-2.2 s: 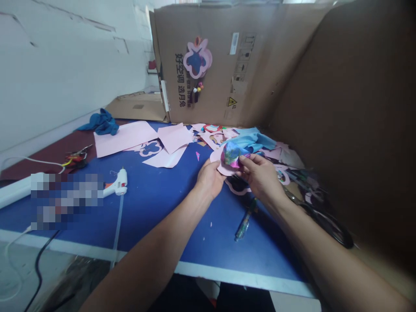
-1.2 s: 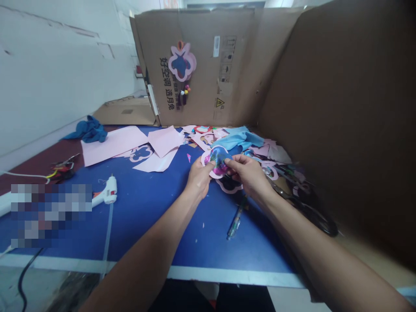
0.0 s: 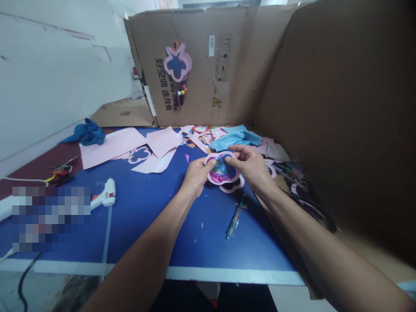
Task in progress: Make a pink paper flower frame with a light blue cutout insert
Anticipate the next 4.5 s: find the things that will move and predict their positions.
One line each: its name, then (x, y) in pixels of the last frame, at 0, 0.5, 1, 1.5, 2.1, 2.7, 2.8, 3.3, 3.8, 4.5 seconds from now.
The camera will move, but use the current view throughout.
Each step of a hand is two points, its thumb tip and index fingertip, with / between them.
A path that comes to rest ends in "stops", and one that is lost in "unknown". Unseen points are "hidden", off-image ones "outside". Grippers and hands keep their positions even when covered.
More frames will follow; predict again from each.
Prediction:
solid pink paper flower cutout: (222, 169) (221, 172) (225, 168) (222, 161) (219, 164) (217, 162) (216, 161) (220, 164) (220, 165) (223, 168)
iridescent blue film insert: (222, 168) (221, 172) (225, 168) (222, 159) (220, 162) (217, 161) (216, 160) (220, 164) (220, 165) (223, 168)
left hand: (219, 159)/(221, 161) (220, 159)/(219, 163) (231, 170)/(225, 170) (226, 168)/(223, 166) (217, 160)/(216, 164) (217, 157)/(213, 162) (216, 156)/(211, 163) (219, 158)/(217, 164) stops
right hand: (224, 158)/(228, 149) (221, 161)/(224, 152) (227, 156)/(231, 148) (221, 165)/(223, 154) (219, 168)/(221, 154) (218, 170)/(219, 156) (218, 169)/(219, 156) (222, 158)/(226, 159) (222, 157)/(227, 160) (224, 155)/(229, 161)

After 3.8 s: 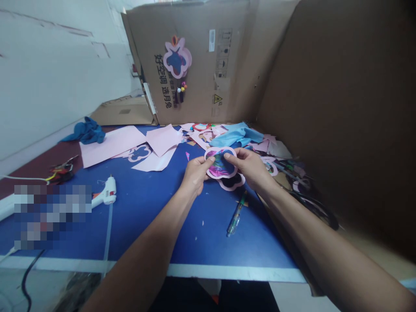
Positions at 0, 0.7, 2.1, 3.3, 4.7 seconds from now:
solid pink paper flower cutout: (221, 163) (224, 166) (201, 154) (200, 153) (223, 162)
iridescent blue film insert: (221, 163) (224, 166) (202, 153) (200, 153) (224, 162)
pink paper flower outline frame: (231, 179) (231, 179) (228, 177) (229, 177) (224, 162)
left hand: (219, 155)/(217, 161) (221, 155)/(220, 161) (195, 151)/(197, 152) (195, 150)/(195, 152) (214, 153)/(216, 157)
right hand: (223, 154)/(227, 157) (224, 152)/(230, 159) (233, 175)/(238, 175) (231, 165)/(239, 167) (233, 151)/(238, 154)

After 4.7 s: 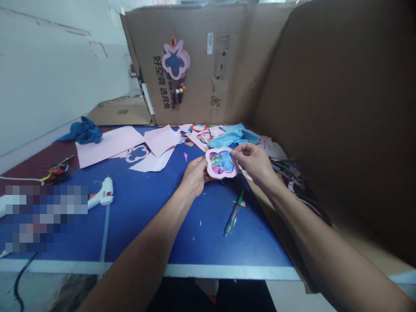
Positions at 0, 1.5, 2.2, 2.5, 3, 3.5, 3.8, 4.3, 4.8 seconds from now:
left hand: (212, 153)/(214, 158) (220, 163)/(216, 159) (216, 153)/(212, 159) (213, 153)/(210, 160) (216, 154)/(211, 160) (214, 153)/(212, 158) (212, 152)/(210, 159) (212, 154)/(211, 160) (214, 155)/(214, 160)
right hand: (230, 151)/(235, 154) (224, 156)/(227, 153) (221, 158)/(226, 158) (221, 157)/(225, 159) (221, 156)/(225, 159) (221, 157)/(225, 160) (221, 156)/(224, 160) (223, 154)/(226, 159) (224, 153)/(226, 158)

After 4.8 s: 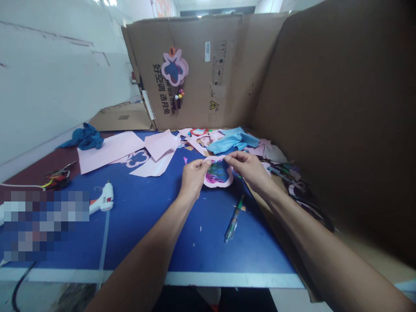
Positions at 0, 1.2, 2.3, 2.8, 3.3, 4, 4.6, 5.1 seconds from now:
solid pink paper flower cutout: (218, 172) (227, 175) (228, 171) (230, 170) (230, 170) (227, 177) stops
iridescent blue film insert: (218, 172) (227, 175) (228, 171) (230, 170) (230, 170) (227, 177) stops
pink paper flower outline frame: (218, 172) (227, 175) (228, 171) (230, 170) (230, 170) (227, 177) stops
left hand: (213, 160)/(213, 164) (226, 170)/(222, 172) (229, 177)/(227, 178) (231, 178)/(227, 177) (233, 179)/(229, 178) (225, 167)/(223, 170) (221, 164)/(221, 169) (222, 164)/(220, 168)

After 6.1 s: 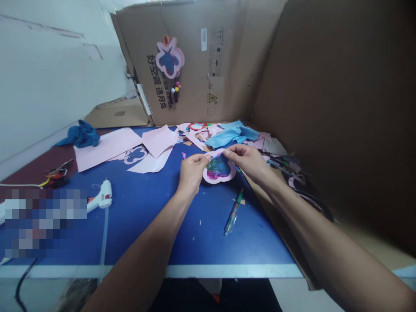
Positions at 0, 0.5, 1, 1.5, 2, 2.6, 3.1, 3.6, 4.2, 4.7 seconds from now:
solid pink paper flower cutout: (219, 167) (219, 168) (219, 168) (218, 167) (213, 162) (209, 160) (209, 160) (213, 163) (221, 157) (221, 156)
iridescent blue film insert: (219, 167) (219, 168) (219, 168) (218, 166) (213, 161) (209, 160) (209, 160) (213, 163) (221, 157) (221, 155)
pink paper flower outline frame: (219, 167) (219, 168) (219, 168) (218, 166) (213, 162) (209, 160) (209, 160) (213, 163) (221, 157) (221, 155)
left hand: (214, 154)/(212, 158) (214, 154)/(212, 159) (214, 154)/(212, 159) (213, 154)/(210, 160) (207, 150)/(203, 155) (202, 149)/(199, 154) (202, 149)/(200, 154) (206, 150)/(204, 156) (206, 149)/(208, 155) (210, 154)/(210, 158)
right hand: (220, 153)/(225, 157) (221, 152)/(226, 158) (222, 152)/(226, 157) (224, 147)/(231, 159) (226, 145)/(228, 157) (217, 158)/(224, 167) (217, 162)/(225, 168) (216, 159)/(223, 165) (223, 152)/(231, 159) (224, 151)/(230, 158)

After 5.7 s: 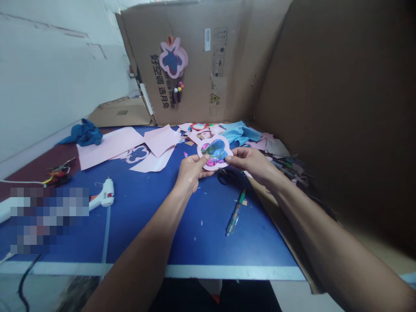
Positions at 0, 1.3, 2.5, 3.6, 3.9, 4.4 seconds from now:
iridescent blue film insert: (215, 153) (214, 152) (217, 154) (221, 150) stops
pink paper flower outline frame: (215, 153) (214, 152) (217, 154) (222, 148) (222, 146) (223, 144)
right hand: (223, 159)/(228, 162) (223, 159)/(229, 163) (223, 155)/(230, 159) (228, 148)/(236, 160) (229, 147)/(236, 158) (230, 146)/(236, 157)

